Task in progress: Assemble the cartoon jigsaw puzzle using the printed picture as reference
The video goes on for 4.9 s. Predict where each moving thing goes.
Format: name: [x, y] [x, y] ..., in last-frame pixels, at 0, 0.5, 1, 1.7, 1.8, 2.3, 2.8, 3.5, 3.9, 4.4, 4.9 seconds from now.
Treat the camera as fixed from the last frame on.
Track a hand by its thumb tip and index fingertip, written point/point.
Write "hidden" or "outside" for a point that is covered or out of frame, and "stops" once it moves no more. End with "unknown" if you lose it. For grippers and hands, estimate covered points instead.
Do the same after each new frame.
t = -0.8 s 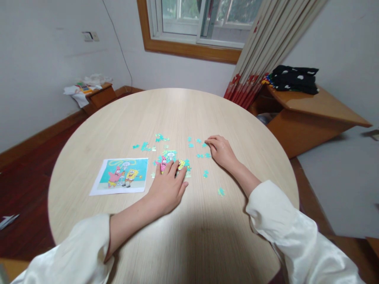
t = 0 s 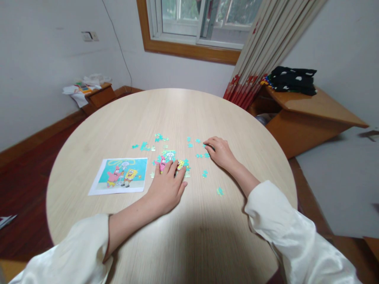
turquoise puzzle piece: [205, 174] [205, 174] [205, 174] [205, 174] [205, 174] [205, 174] [205, 175] [191, 152] [182, 156] stops
right hand: [206, 146]/[202, 146] [206, 146]/[202, 146] [206, 146]/[202, 146] [206, 147]/[202, 147] [206, 147]/[201, 147] [205, 181]/[200, 173] [205, 177]/[204, 176] [191, 153]/[190, 152] [180, 156]/[178, 157] [181, 155]/[177, 159] [180, 158]/[175, 155]

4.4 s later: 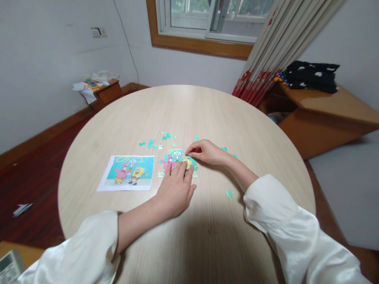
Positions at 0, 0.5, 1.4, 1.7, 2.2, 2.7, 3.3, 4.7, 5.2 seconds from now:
right hand: [189, 155]/[184, 158] [187, 157]/[183, 154] [189, 157]/[185, 155] [197, 139]/[193, 142] [226, 147]/[222, 150] [227, 146]/[223, 148] [240, 151]/[238, 152] [224, 190]/[228, 185] [222, 188]/[225, 185]

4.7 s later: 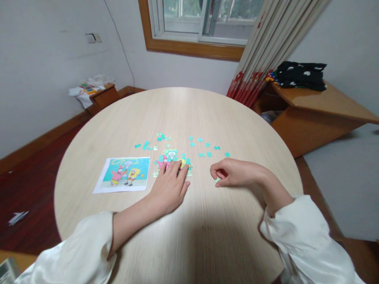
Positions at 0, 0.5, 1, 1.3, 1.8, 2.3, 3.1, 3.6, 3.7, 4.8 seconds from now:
turquoise puzzle piece: [217, 148] [217, 148] [217, 148] [217, 148] [217, 148] [217, 148] [217, 148] [217, 148] [217, 148] [185, 161]
left hand: [188, 181]/[187, 167] [188, 179]/[188, 168] [146, 148]/[147, 144] [147, 150]/[150, 149] [148, 147]/[151, 149] [147, 146]/[152, 148] [153, 149]/[157, 150] [154, 150]/[158, 150] [154, 150]/[157, 151] [189, 163]/[190, 173]
right hand: [218, 187]/[221, 183] [216, 185]/[219, 182] [216, 185]/[219, 183] [216, 185]/[218, 182] [216, 184]/[219, 182] [212, 179]/[220, 180] [222, 143]/[216, 145] [226, 145]/[219, 145] [224, 145]/[219, 145] [187, 163]/[185, 165]

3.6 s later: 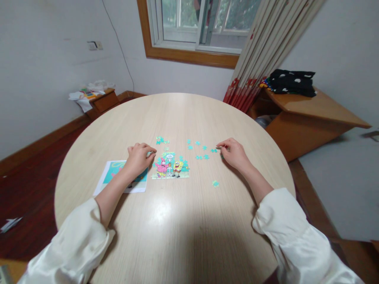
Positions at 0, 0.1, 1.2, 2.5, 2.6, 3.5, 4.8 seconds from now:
turquoise puzzle piece: [214, 151] [214, 151] [183, 163] [191, 166] [191, 167] [191, 166] [191, 172]
left hand: [154, 153]/[157, 153] [153, 153]/[156, 154] [186, 165]/[188, 175] [177, 163]/[171, 174] [179, 169]/[177, 176] [177, 179]/[188, 179] [177, 179]/[186, 178]
right hand: [222, 148]/[216, 148] [221, 148]/[216, 148] [185, 165]/[183, 167] [187, 164]/[193, 163] [187, 166]/[194, 165] [186, 165]/[195, 165] [187, 173]/[194, 171]

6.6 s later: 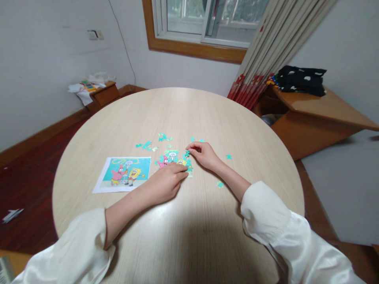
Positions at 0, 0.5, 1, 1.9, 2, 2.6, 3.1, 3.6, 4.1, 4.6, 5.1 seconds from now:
turquoise puzzle piece: [187, 154] [201, 158] [205, 163] stops
left hand: [179, 178]/[189, 179] [179, 178]/[189, 177] [179, 178]/[190, 177] [164, 161]/[170, 163] [164, 160]/[170, 162] [170, 164]/[175, 166] [173, 164]/[179, 164] [170, 161]/[175, 160] [168, 161]/[173, 159] [165, 158]/[171, 157] [159, 155]/[166, 153]
right hand: [188, 150]/[185, 152] [201, 153]/[198, 156] [201, 159]/[202, 162] stops

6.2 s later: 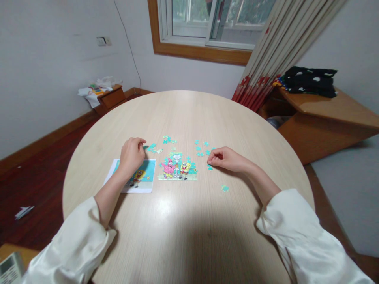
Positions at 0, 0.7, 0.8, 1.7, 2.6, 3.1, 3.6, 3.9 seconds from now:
turquoise puzzle piece: [145, 148] [145, 148] [145, 148] [145, 148] [145, 146] [156, 150] [157, 156] [156, 155]
left hand: [140, 145]/[146, 144] [141, 149]/[143, 148] [141, 149]/[142, 147] [141, 149]/[142, 149] [141, 148]/[142, 147] [157, 148]/[153, 145] stops

